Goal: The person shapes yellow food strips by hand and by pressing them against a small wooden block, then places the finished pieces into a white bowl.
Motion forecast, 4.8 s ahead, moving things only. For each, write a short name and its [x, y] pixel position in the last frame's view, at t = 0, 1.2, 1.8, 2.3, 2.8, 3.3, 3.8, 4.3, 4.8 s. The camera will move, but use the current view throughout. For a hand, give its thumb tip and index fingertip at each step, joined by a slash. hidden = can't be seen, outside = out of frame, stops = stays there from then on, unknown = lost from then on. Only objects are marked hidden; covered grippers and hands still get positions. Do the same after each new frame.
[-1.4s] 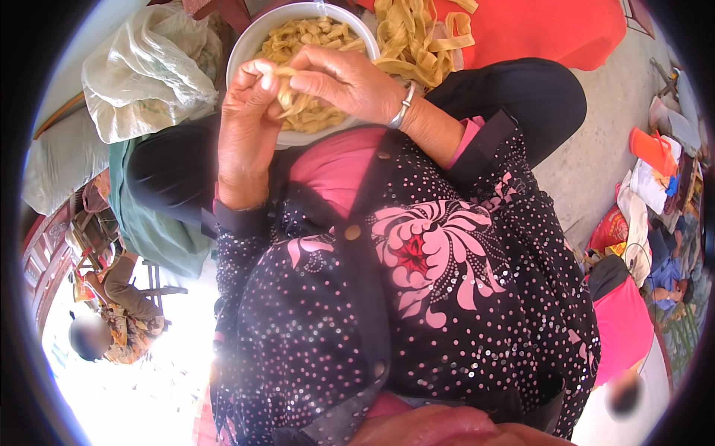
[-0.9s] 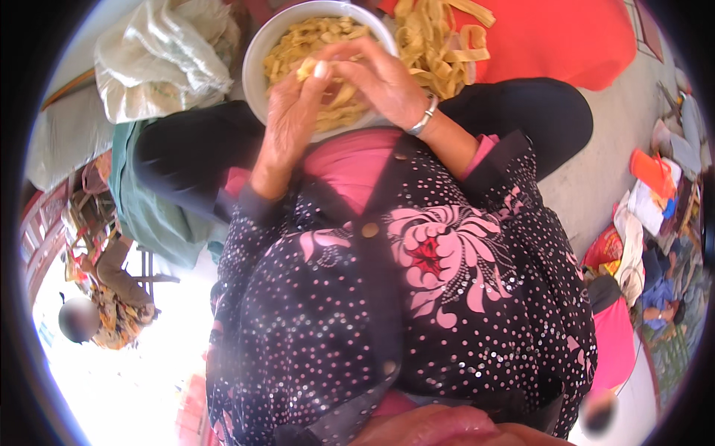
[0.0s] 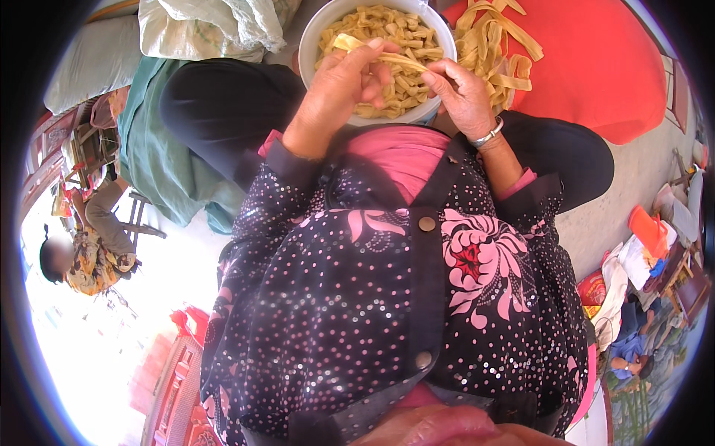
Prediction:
long yellow tofu skin strip: [391, 58] outside [362, 39] [354, 83] [376, 50] [374, 68] [396, 83] [412, 84] [411, 76]
left hand: [375, 42]/[398, 52] outside [357, 48]/[349, 53] [389, 46]/[399, 55] [366, 65]/[366, 59] [373, 65]/[381, 50] [389, 53]/[412, 56] [416, 58]/[420, 51] [382, 38]/[427, 60]
right hand: [425, 76]/[424, 76] outside [375, 52]/[386, 47] [368, 100]/[368, 106] [390, 47]/[386, 58] [397, 72]/[391, 74] [418, 67]/[398, 94] [428, 59]/[410, 77] [465, 62]/[441, 70]

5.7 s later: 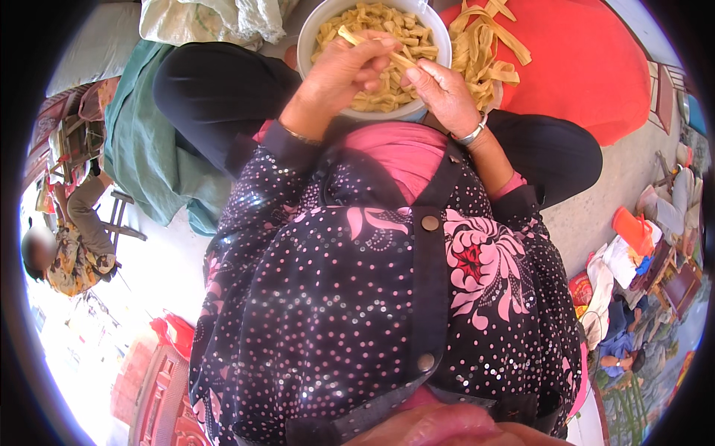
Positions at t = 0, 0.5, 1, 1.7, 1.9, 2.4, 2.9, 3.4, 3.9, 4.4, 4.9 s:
long yellow tofu skin strip: [397, 58] outside outside [357, 68] [336, 99] [424, 52] [402, 64] [403, 70] [411, 88] [432, 71] [410, 61]
left hand: [385, 41]/[396, 47] outside unknown
right hand: [410, 73]/[409, 84] [439, 12]/[443, 28] outside [381, 66]/[381, 62] [357, 105]/[357, 107] [439, 35]/[421, 33] [401, 59]/[401, 75] [423, 62]/[409, 67] [435, 60]/[420, 62] [479, 76]/[464, 84] [427, 80]/[420, 80]

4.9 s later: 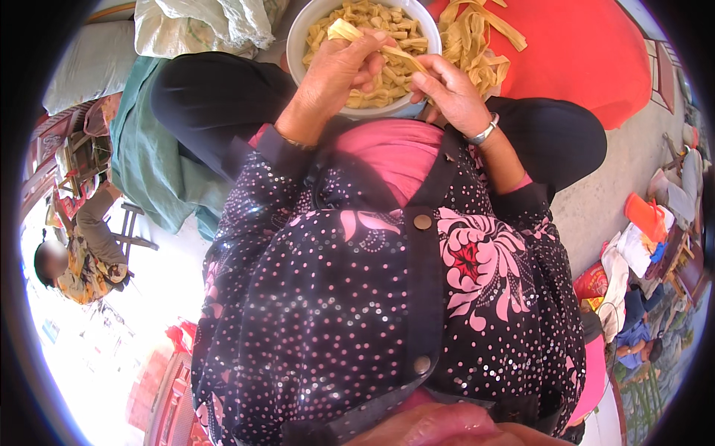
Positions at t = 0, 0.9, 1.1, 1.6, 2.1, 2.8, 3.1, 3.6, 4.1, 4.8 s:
long yellow tofu skin strip: [397, 54] outside outside [305, 125] [400, 50] [370, 61] [365, 58] [383, 75] [387, 86] [407, 58]
left hand: [380, 36]/[393, 46] outside outside [382, 53]/[395, 64] [367, 34]/[358, 52] [376, 65]/[369, 63] [378, 63]/[373, 56] [387, 82]/[397, 52] [380, 48]/[402, 51] [337, 11]/[391, 36]
right hand: [416, 71]/[411, 72] outside outside [333, 121]/[338, 115] [415, 23]/[405, 32] [389, 55]/[377, 73] [389, 65]/[382, 82] [408, 62]/[387, 79] [412, 57]/[403, 52] [444, 71]/[450, 79]

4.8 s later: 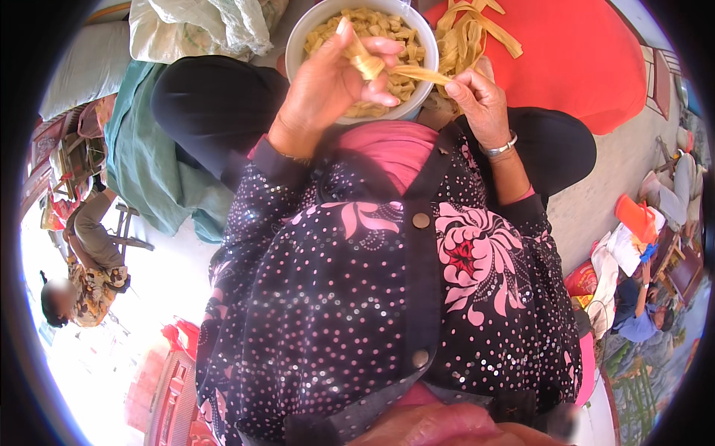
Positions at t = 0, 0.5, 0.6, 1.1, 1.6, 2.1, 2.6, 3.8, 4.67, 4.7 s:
long yellow tofu skin strip: [411, 72] [394, 63] [395, 62] [376, 22] outside outside [330, 93] [378, 63] [391, 92] [390, 93]
left hand: [346, 24]/[397, 50] [370, 43]/[389, 45] [375, 46]/[389, 45] outside/[330, 0] unknown
right hand: [445, 85]/[450, 92] [419, 79]/[416, 86] [415, 69]/[409, 75] [414, 33]/[426, 53] unknown

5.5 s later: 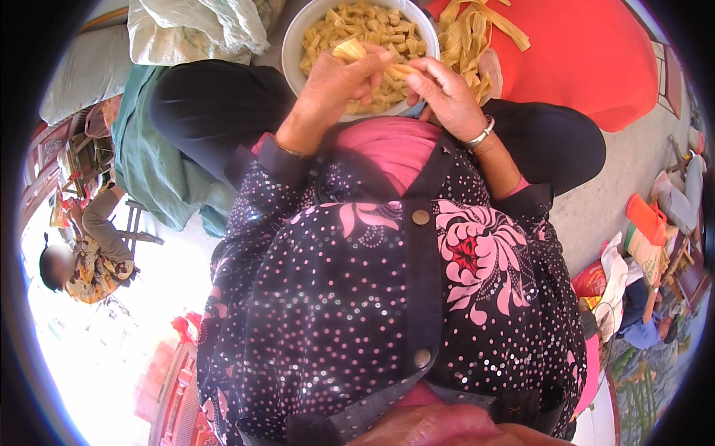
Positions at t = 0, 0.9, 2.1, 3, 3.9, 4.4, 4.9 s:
long yellow tofu skin strip: [393, 69] outside [331, 93] [369, 41] [381, 77] [391, 90] [392, 79]

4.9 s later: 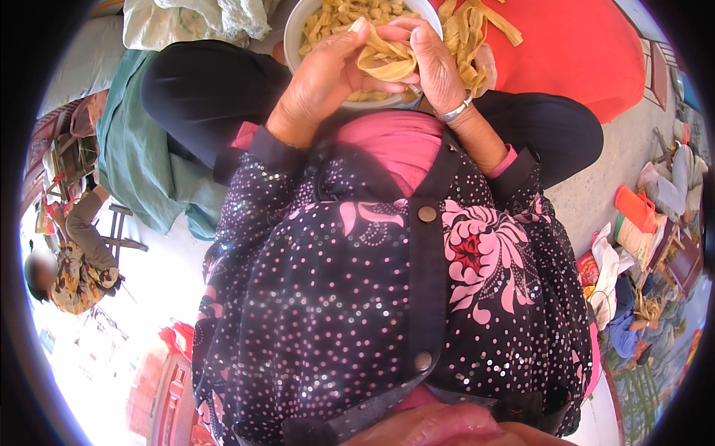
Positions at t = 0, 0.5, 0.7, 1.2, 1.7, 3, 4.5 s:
long yellow tofu skin strip: [387, 60] [380, 64] [405, 58] [388, 54] [380, 63] outside [349, 30]
left hand: [362, 21]/[402, 35] [361, 23]/[404, 38] [331, 18]/[372, 28] [359, 22]/[371, 34] [356, 22]/[358, 34] unknown
right hand: [421, 29]/[391, 29] [435, 44]/[413, 62] [455, 61]/[442, 77] [422, 76]/[420, 76] [409, 82]/[415, 95] outside [350, 8]/[354, 14]

